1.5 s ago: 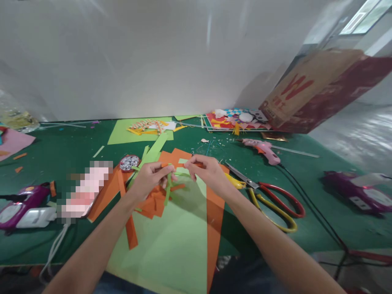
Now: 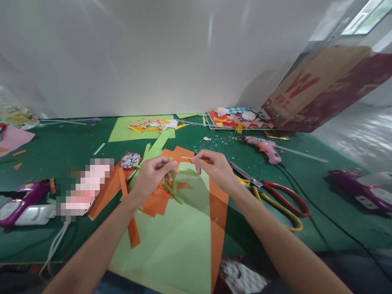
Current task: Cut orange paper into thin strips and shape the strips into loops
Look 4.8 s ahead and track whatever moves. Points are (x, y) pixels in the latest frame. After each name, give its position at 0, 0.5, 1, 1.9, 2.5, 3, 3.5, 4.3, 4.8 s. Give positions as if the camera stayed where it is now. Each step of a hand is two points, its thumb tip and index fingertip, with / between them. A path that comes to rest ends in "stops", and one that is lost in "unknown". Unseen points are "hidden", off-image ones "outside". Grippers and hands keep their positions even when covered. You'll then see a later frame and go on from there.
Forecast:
thin orange paper strip: (192, 158) (184, 168) stops
narrow green paper strip: (174, 181) (177, 187) (180, 191) (176, 191) (176, 190) (176, 190) (179, 188) (178, 186) (176, 190)
left hand: (178, 162)/(174, 172) (185, 172)/(180, 181) (187, 171)/(179, 183) (185, 169)/(179, 182) (186, 169)/(179, 183) (185, 169)/(179, 182) (180, 162)/(178, 181) (184, 168)/(179, 181) (184, 168)/(178, 182)
right hand: (189, 157)/(195, 167) (184, 168)/(187, 176) (186, 168)/(188, 177) (187, 168)/(182, 169) stops

